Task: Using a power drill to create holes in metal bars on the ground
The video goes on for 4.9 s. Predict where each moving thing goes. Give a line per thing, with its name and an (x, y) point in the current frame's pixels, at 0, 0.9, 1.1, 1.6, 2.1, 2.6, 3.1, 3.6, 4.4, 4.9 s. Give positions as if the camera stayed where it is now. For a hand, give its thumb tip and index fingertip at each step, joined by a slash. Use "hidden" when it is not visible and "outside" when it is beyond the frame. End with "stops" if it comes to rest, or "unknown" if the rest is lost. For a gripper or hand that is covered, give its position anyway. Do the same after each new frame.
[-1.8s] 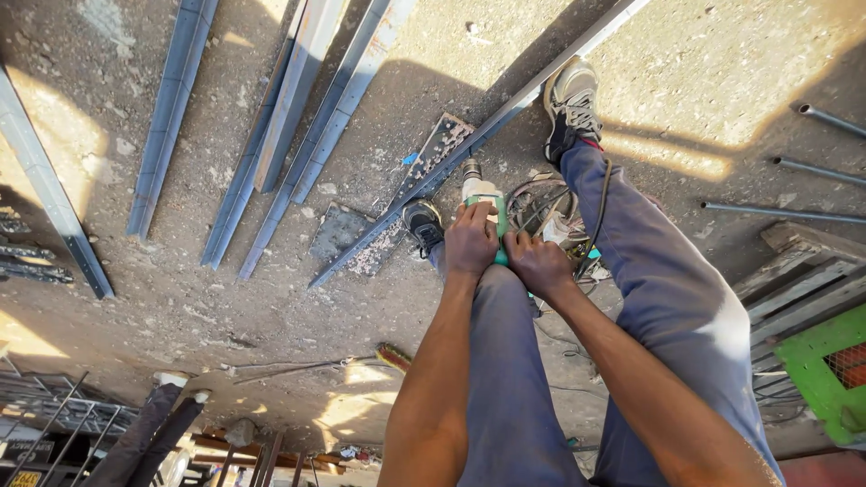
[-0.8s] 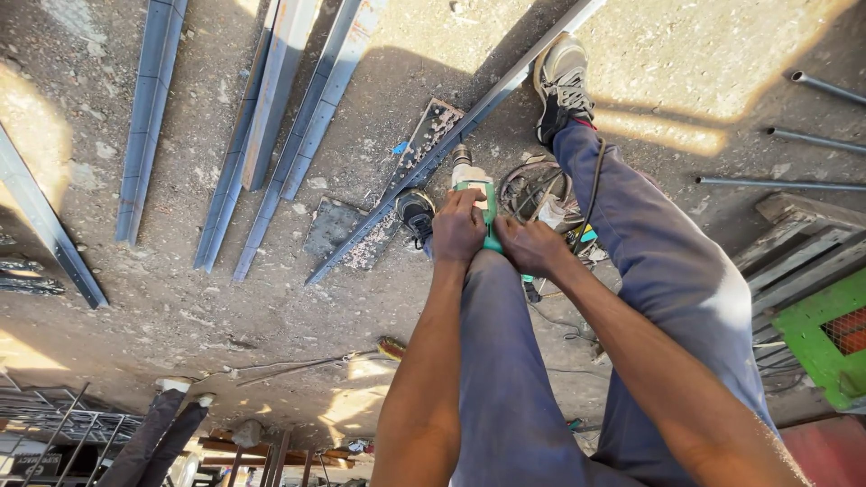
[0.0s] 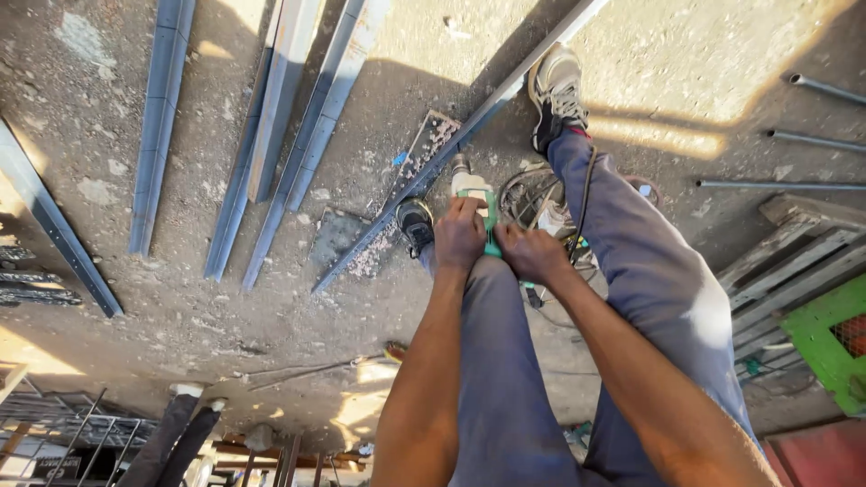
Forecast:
green and white power drill: (474, 200) (479, 202) (480, 201) (482, 200) stops
left hand: (475, 214)/(485, 210) (466, 202)/(482, 199) (465, 200)/(481, 198) (469, 203)/(483, 199) (471, 197)/(484, 194) (469, 198)/(484, 196) (472, 198)/(487, 197) stops

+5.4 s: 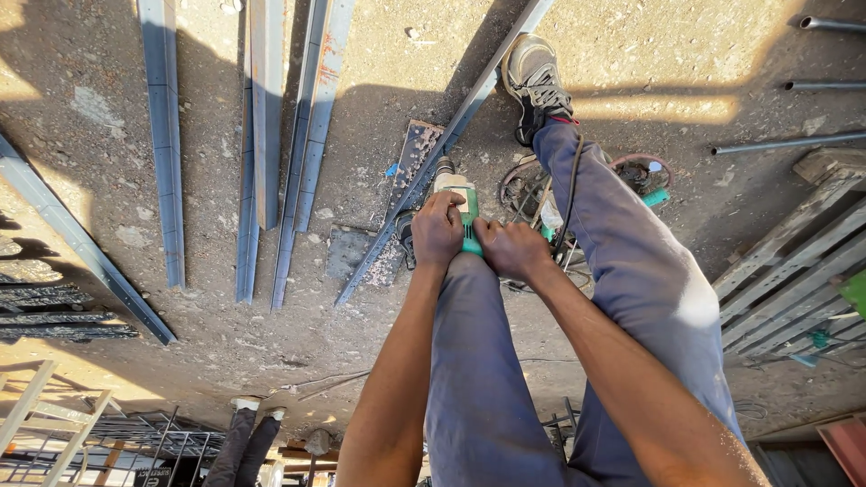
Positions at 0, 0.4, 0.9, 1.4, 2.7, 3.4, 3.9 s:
green and white power drill: (460, 203) (459, 202) (461, 202) (459, 203) (458, 223) (493, 328) (454, 343)
left hand: (449, 209)/(461, 205) (451, 207)/(463, 204) (448, 208)/(461, 204) (446, 208)/(459, 204) (482, 204)/(469, 207) (449, 316)/(476, 314) (416, 343)/(433, 324)
right hand: (493, 242)/(487, 234) (492, 243)/(487, 233) (493, 241)/(487, 233) (490, 242)/(485, 233) (490, 244)/(487, 229) (552, 363)/(543, 335) (501, 239)/(487, 215)

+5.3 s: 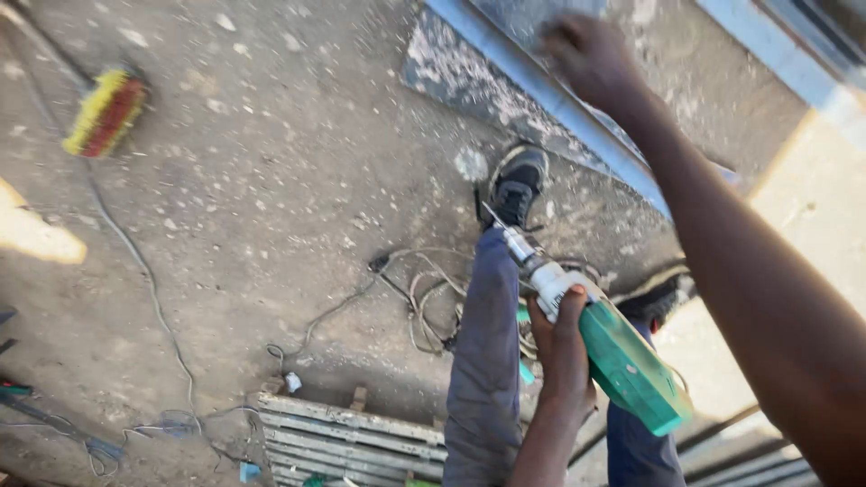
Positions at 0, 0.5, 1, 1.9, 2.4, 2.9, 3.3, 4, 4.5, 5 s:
green and white power drill: (602, 338) (611, 348) (632, 367) (651, 364) (660, 333) (662, 348) (634, 345) (735, 342) (769, 346) (773, 320)
long steel angle bar: (568, 108) (546, 129) (534, 141) (608, 126) (597, 142) (587, 158) (577, 172) stops
left hand: (577, 292)/(563, 283) (603, 308)/(579, 299) (630, 327)/(602, 315) (652, 326)/(621, 315) (659, 297)/(616, 283) (675, 303)/(627, 289) (653, 296)/(625, 292) (767, 288)/(715, 291) (793, 291)/(762, 301) (820, 281)/(791, 295)

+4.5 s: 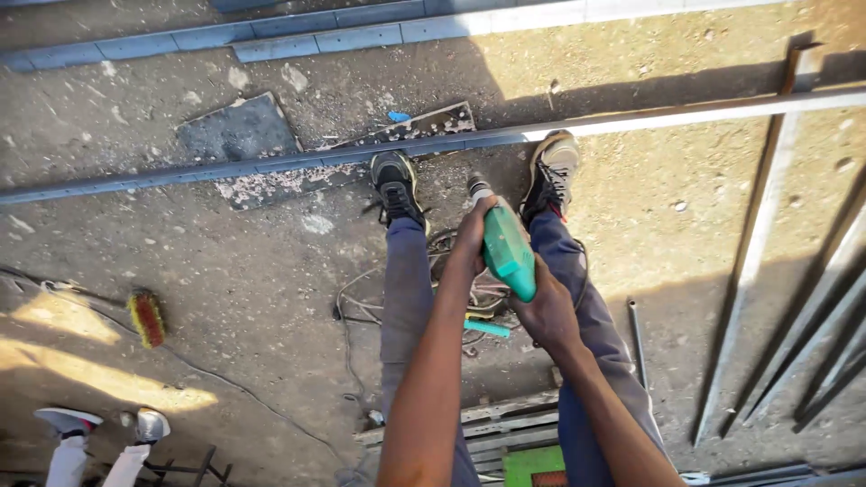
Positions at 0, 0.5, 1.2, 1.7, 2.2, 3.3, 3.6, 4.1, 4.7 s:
green and white power drill: (503, 241) (499, 218) (502, 215) (497, 214) (487, 195) stops
left hand: (492, 190)/(491, 206) (502, 172)/(499, 192) (506, 171)/(503, 188) (496, 171)/(490, 183) (483, 205)/(483, 201) (481, 207)/(494, 205) (479, 205)/(490, 204) stops
right hand: (508, 290)/(525, 245) (504, 266)/(523, 230) (507, 266)/(527, 229) (502, 264)/(525, 220) (490, 262)/(503, 211) (506, 255)/(509, 212) (509, 251)/(508, 209) stops

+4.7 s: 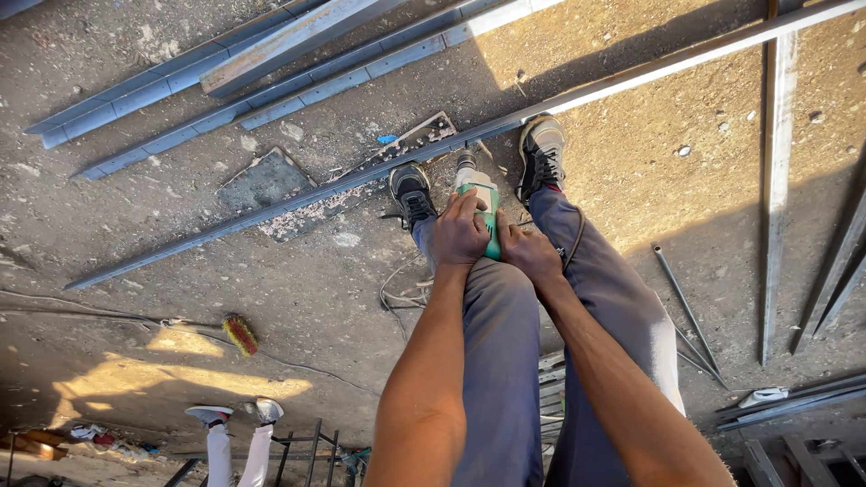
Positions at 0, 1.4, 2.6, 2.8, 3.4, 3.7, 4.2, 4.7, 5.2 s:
green and white power drill: (479, 203) (482, 202) (485, 201) (485, 201) (484, 200) (478, 209) (481, 212) (475, 227) (465, 249)
left hand: (472, 212)/(483, 211) (475, 212)/(485, 210) (474, 210)/(488, 208) (475, 210)/(487, 209) (469, 209)/(483, 205) (498, 195)/(459, 189) (502, 193)/(495, 202) (494, 215)/(485, 214) (488, 244)/(466, 234)
right hand: (511, 245)/(501, 209) (513, 242)/(505, 213) (516, 241)/(508, 215) (516, 241)/(508, 217) (516, 240)/(508, 220) (520, 240)/(510, 220) (525, 236)/(507, 211) (502, 261)/(496, 226) (491, 302)/(488, 251)

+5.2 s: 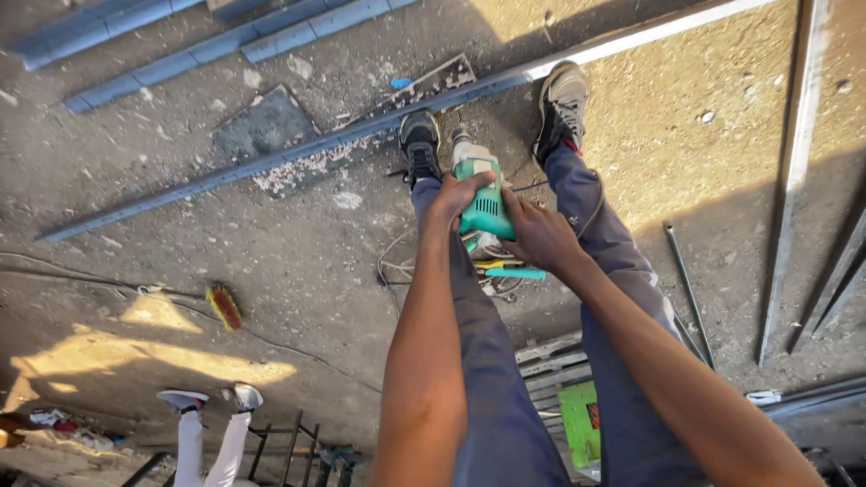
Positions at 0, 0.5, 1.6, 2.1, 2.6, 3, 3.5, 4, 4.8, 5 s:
green and white power drill: (479, 187) (471, 172) (465, 170) (468, 162) (464, 162) (463, 155) (460, 156) (456, 150) (448, 149) (449, 148)
left hand: (506, 178)/(479, 175) (489, 159)/(458, 159) (479, 159)/(447, 156) (483, 152)/(448, 153) (473, 149)/(441, 149) (446, 148)/(445, 143) (458, 166)/(463, 161) (449, 159)/(456, 156) (439, 155)/(451, 150) (439, 154)/(449, 150)
right hand: (503, 245)/(505, 187) (488, 224)/(495, 172) (477, 220)/(490, 171) (484, 215)/(495, 165) (482, 212)/(491, 163) (480, 211)/(485, 163) (493, 207)/(483, 167) (487, 199)/(480, 167) (482, 196)/(473, 161) (481, 193)/(471, 160)

